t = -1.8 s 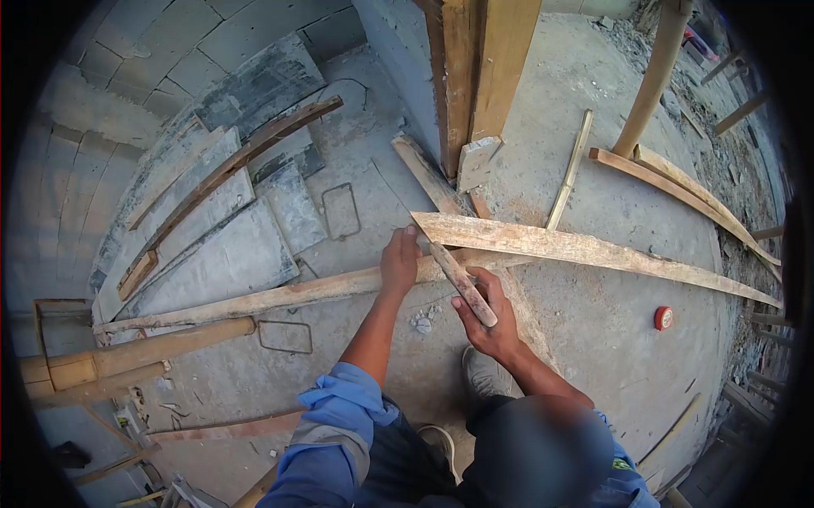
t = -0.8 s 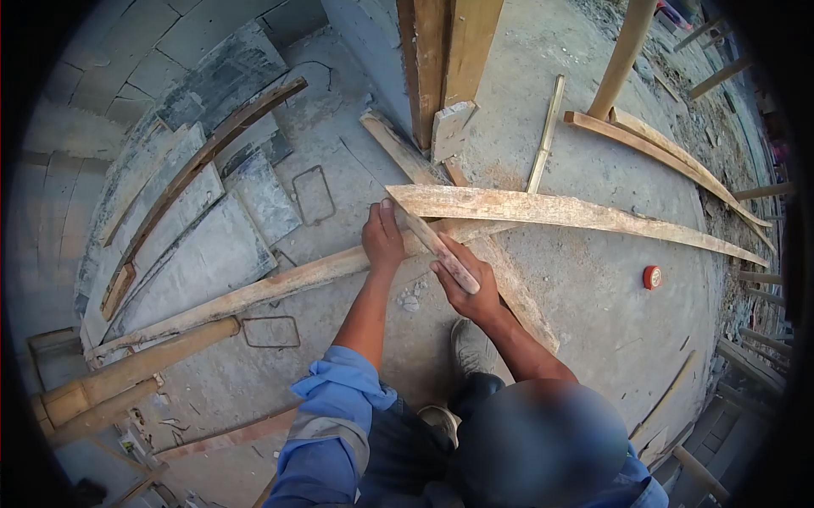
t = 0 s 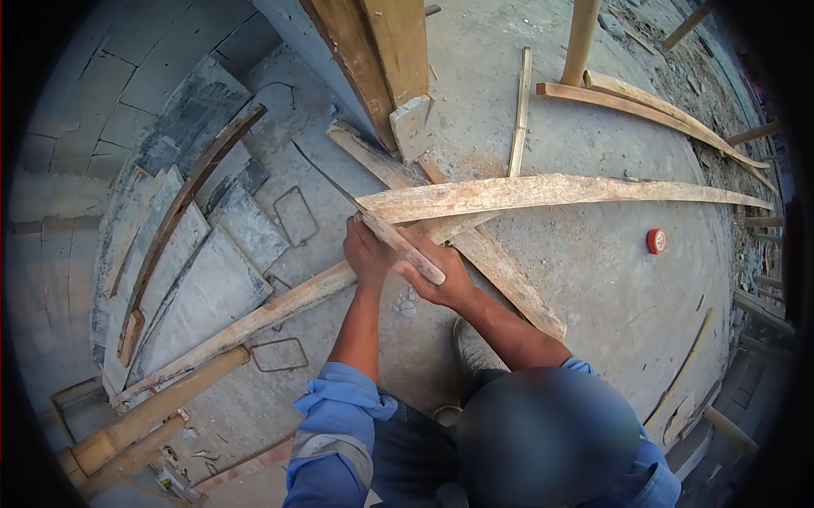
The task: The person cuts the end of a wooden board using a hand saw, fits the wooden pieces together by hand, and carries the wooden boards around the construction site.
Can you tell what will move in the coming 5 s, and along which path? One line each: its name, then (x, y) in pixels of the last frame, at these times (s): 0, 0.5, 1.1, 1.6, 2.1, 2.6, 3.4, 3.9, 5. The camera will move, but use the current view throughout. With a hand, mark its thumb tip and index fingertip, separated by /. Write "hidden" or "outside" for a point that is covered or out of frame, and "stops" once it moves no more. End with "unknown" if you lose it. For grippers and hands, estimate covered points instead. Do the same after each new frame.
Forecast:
hand saw with wooden handle: (364, 213) (398, 238) (436, 265) (379, 224) (363, 213) (397, 239) (355, 210) (386, 236) (423, 265)
right hand: (401, 274)/(407, 238) (445, 301)/(449, 267) (482, 327)/(486, 294) (429, 281)/(431, 250) (411, 268)/(413, 239) (442, 296)/(445, 267) (400, 266)/(406, 235) (428, 293)/(435, 261) (464, 330)/(473, 295)

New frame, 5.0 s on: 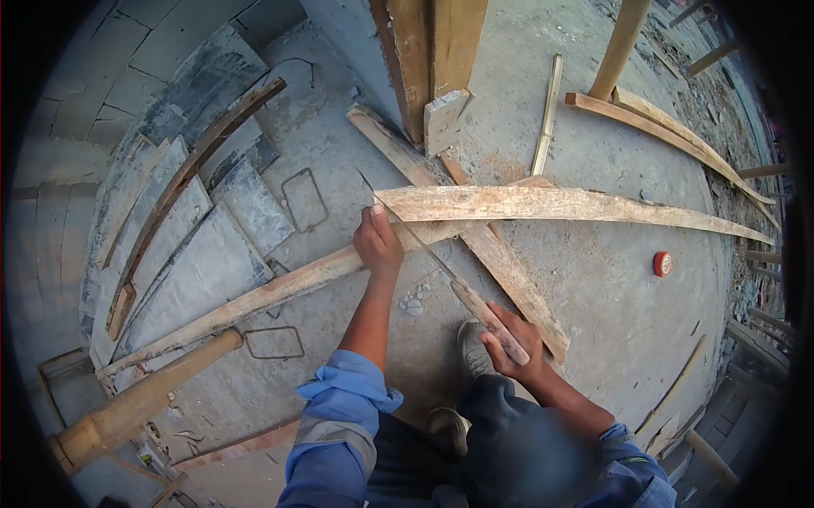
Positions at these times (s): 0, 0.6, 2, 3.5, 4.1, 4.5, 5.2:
hand saw with wooden handle: (444, 268) (388, 212) (422, 246) (422, 255) (389, 225) (376, 213) (444, 280)
left hand: (376, 209)/(383, 215) (376, 212)/(384, 219) (376, 204)/(383, 211) (372, 216)/(380, 222) (376, 227)/(382, 234) (372, 216)/(380, 222) (373, 221)/(380, 226)
right hand: (479, 339)/(492, 304) (421, 270)/(428, 240) (459, 315)/(470, 283) (452, 316)/(463, 283) (415, 271)/(422, 243) (409, 270)/(418, 237) (476, 348)/(486, 317)

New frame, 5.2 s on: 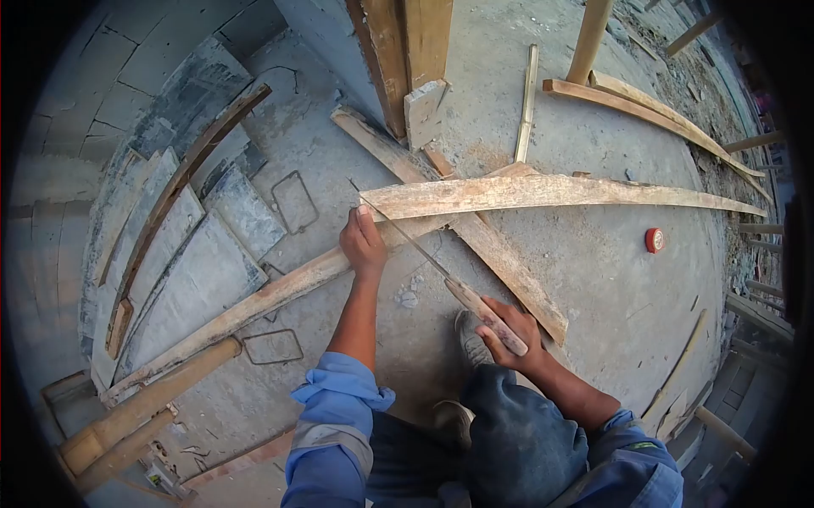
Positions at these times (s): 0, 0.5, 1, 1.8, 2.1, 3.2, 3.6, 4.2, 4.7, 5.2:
hand saw with wooden handle: (435, 264) (413, 243) (374, 209) (446, 269) (424, 249) (436, 267) (447, 274) (433, 271) (477, 298) (605, 268)
left hand: (361, 213)/(369, 218) (362, 208)/(371, 215) (361, 210)/(372, 217) (362, 208)/(368, 215) (361, 213)/(370, 218) (362, 216)/(369, 221) (359, 212)/(367, 218) (361, 212)/(368, 217) (333, 216)/(350, 216) (377, 225)/(375, 223)
right hand: (472, 330)/(480, 298) (449, 299)/(456, 270) (408, 262)/(416, 229) (480, 330)/(488, 298) (466, 312)/(472, 278) (478, 333)/(485, 300) (493, 345)/(502, 312) (474, 337)/(481, 306) (527, 361)/(531, 328) (624, 348)/(631, 317)

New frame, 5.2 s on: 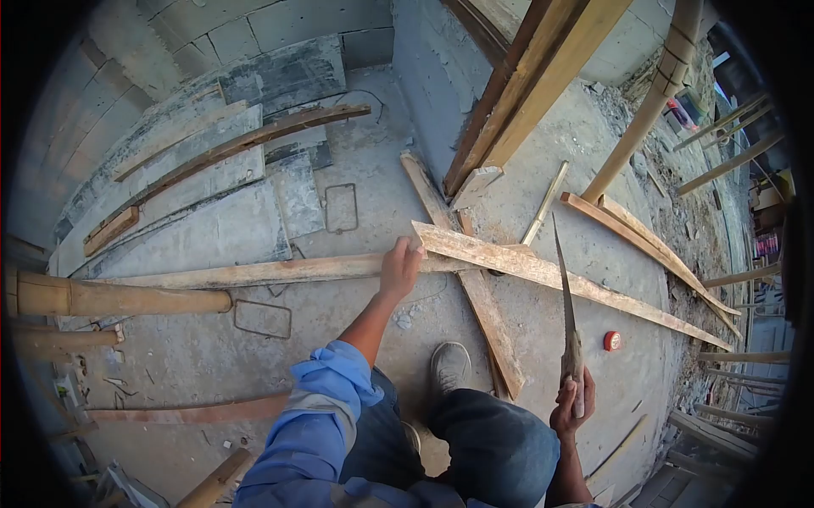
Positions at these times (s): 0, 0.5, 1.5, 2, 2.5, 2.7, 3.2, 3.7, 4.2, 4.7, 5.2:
hand saw with wooden handle: (570, 324) (572, 372) (574, 363) stops
long pale wooden board: (560, 278) (560, 278) (560, 278) (543, 274) (532, 265) (474, 249) (402, 280) (449, 292) (514, 308) (528, 334) (499, 309)
small triangular wood offcut: (415, 244) (447, 302) stops
left hand: (418, 249)/(414, 247) (426, 262)/(417, 251) (416, 244)/(421, 251) (425, 274)/(408, 249) (426, 283)/(408, 249) (480, 287)/(462, 264) (412, 277)/(414, 277) (242, 217)/(249, 223) (424, 293)/(438, 264) (354, 316)/(357, 290) (282, 301)/(278, 270)
right hand: (574, 381)/(582, 365) (538, 400)/(559, 385) (551, 349)/(555, 343) (537, 289)/(539, 247) (537, 289)/(542, 255) (474, 280)/(476, 243) (501, 322)/(507, 261) (581, 328)/(587, 303) (456, 307)/(463, 278) (607, 328)/(587, 333) (587, 288)/(569, 287)

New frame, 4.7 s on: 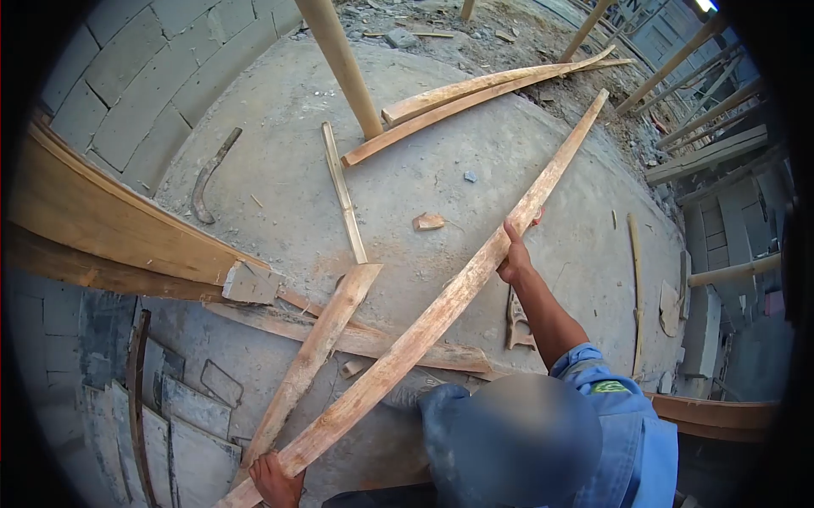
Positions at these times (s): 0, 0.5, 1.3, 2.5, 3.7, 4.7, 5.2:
long pale wooden board: (439, 317) (381, 347) (326, 347) (246, 403) (255, 453) (255, 444) (252, 458)
long weathered wooden board: (286, 396) (286, 396) (286, 396) (286, 396) (254, 469) hidden hidden
left hand: (301, 466)/(277, 456) (263, 496)/(236, 486) (259, 489)/(215, 467) (258, 436)/(238, 443) (262, 472)/(266, 468) (252, 458)/(253, 453) (247, 465)/(250, 464)
right hand: (509, 224)/(497, 240) (435, 244)/(423, 252) (320, 326)/(318, 328) (309, 314)/(273, 292) (303, 402)/(266, 390) (335, 353)/(308, 335) (286, 436)/(258, 421)

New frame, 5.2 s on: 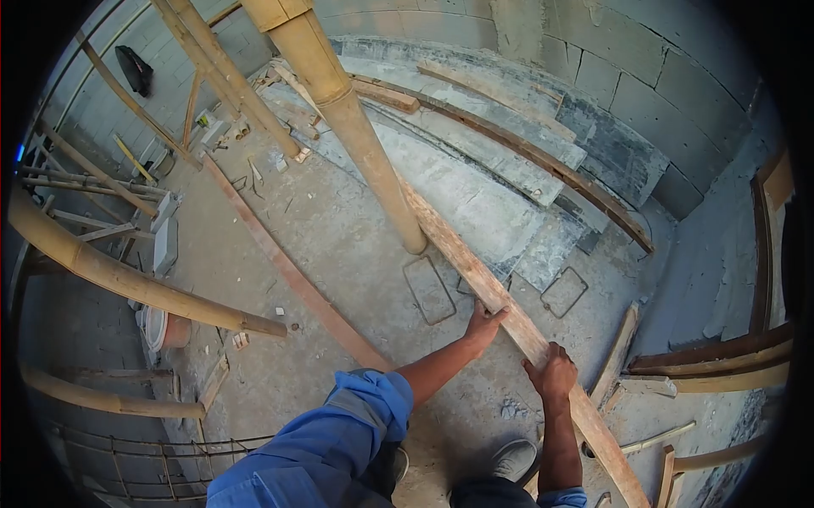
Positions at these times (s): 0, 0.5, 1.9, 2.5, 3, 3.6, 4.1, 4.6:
long pale wooden board: (496, 298) (495, 295) (495, 299) (514, 333) (539, 378) (497, 299) (400, 188) (281, 104)
left hand: (508, 307)/(493, 296) (506, 297)/(470, 282) (491, 286)/(464, 268) (487, 279)/(464, 264) (491, 277)/(468, 268) (501, 295)/(463, 282) (378, 389)/(365, 386) (200, 299)/(205, 299)
right hand: (526, 368)/(552, 348) (582, 450)/(614, 431) (567, 426)/(592, 408) (566, 417)/(587, 402) (569, 417)/(591, 403) (564, 417)/(588, 399) (542, 433)/(568, 402) (232, 282)/(268, 270)

